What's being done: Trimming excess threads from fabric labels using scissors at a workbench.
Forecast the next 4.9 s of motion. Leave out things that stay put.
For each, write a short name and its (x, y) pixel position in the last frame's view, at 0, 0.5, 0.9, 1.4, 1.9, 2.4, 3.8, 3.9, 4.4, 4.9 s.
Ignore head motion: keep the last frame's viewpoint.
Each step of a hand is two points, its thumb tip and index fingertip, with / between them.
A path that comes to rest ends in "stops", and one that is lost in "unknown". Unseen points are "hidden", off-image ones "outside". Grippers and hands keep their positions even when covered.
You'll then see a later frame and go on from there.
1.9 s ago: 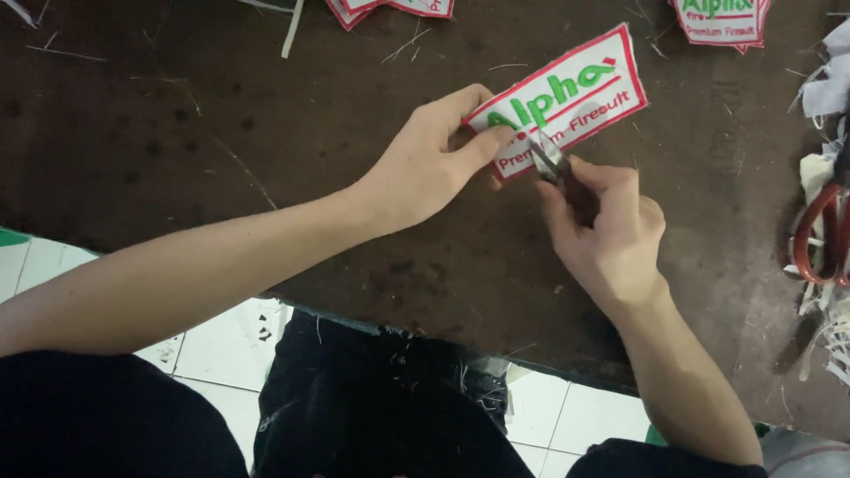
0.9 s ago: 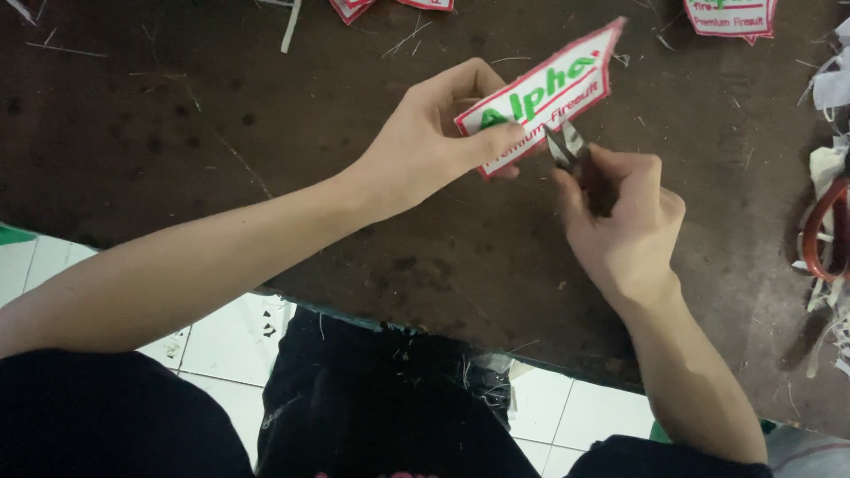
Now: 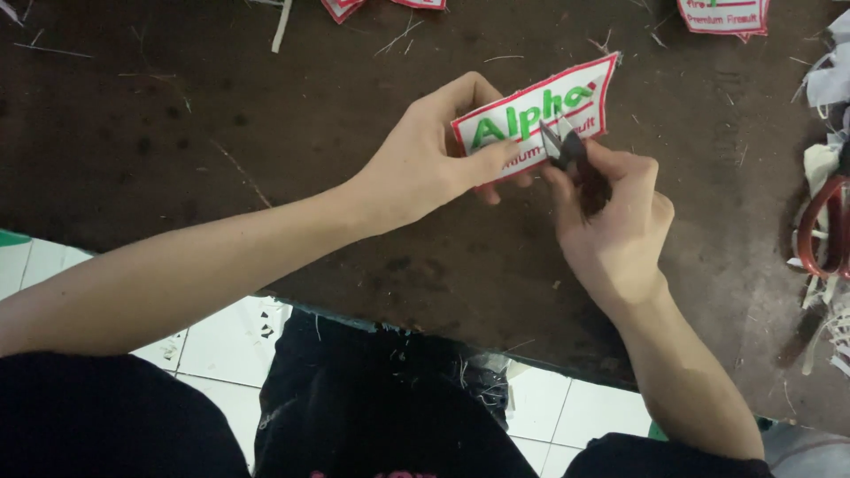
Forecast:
white Alpha fabric label with red border: (537, 119) (525, 103) (515, 102) (518, 104) (515, 102) (515, 110) (504, 116) (504, 115) (496, 107) (503, 117)
small metal thread snips: (570, 151) (558, 154) (557, 158) (560, 154) (564, 152) (549, 166) (591, 154) (603, 153) (582, 157) (587, 159)
left hand: (523, 152)/(506, 134) (518, 136)/(484, 129) (513, 131)/(475, 125) (509, 132)/(490, 119) (511, 134)/(503, 120) (508, 137)/(509, 125) (490, 138)/(525, 146) (495, 135)/(525, 145) (486, 126)/(525, 129) (494, 138)/(535, 123)
right hand: (553, 176)/(599, 152) (548, 178)/(591, 159) (546, 178)/(591, 159) (540, 170)/(588, 155) (555, 171)/(584, 164) (540, 176)/(568, 167) (579, 161)/(614, 158) (586, 162)/(626, 158) (569, 165)/(608, 161) (573, 165)/(609, 164)

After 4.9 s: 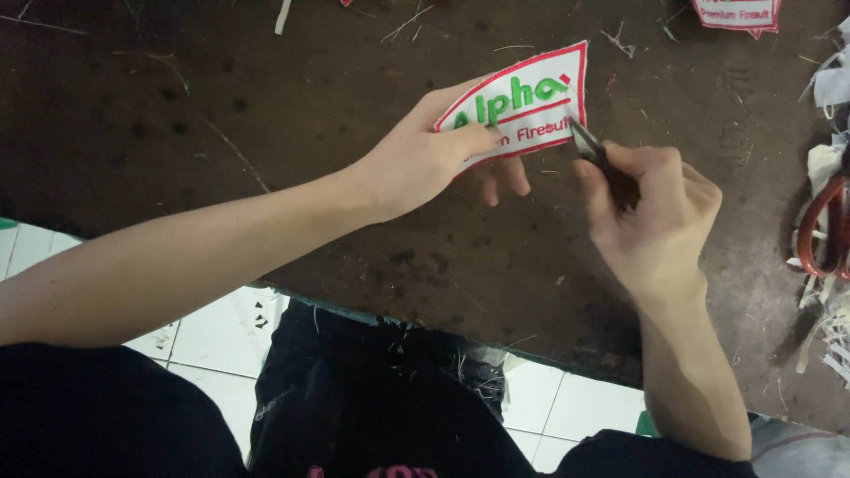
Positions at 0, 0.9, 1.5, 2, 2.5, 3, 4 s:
white Alpha fabric label with red border: (515, 108) (520, 129) (517, 129) (515, 136) (512, 130) (515, 134) (522, 137)
small metal thread snips: (596, 154) (608, 145) (609, 140) (597, 147) (604, 142) (594, 145) (601, 158)
left hand: (506, 130)/(548, 115) (508, 147)/(552, 143) (513, 129)/(527, 154) (513, 138)/(527, 159) (508, 121)/(517, 156) (514, 131)/(532, 152) (527, 151)/(529, 150)
right hand: (582, 159)/(619, 159) (587, 168)/(642, 141) (588, 146)/(627, 123) (575, 165)/(601, 137) (588, 165)/(614, 135) (570, 165)/(604, 135) (590, 162)/(598, 152)

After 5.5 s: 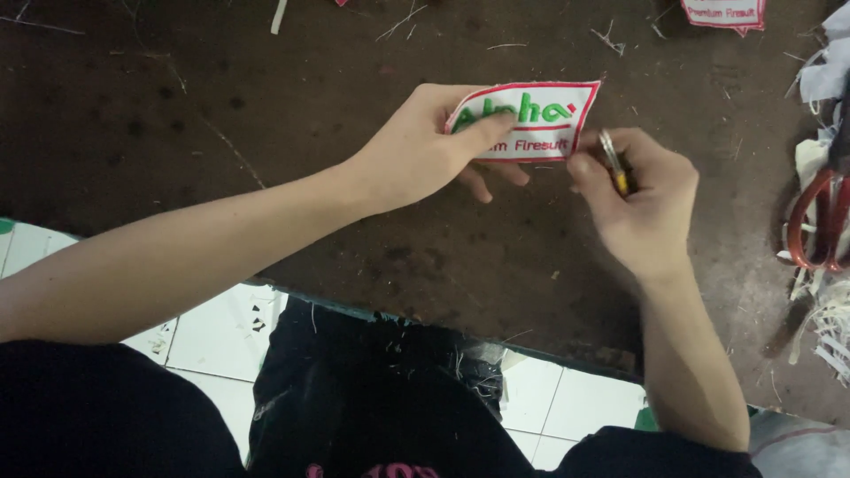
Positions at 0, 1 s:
white Alpha fabric label with red border: (522, 123) (494, 196)
small metal thread snips: (616, 165) (614, 194)
left hand: (521, 122)/(542, 121) (533, 138)/(544, 179)
right hand: (583, 156)/(579, 151) (559, 176)/(572, 187)

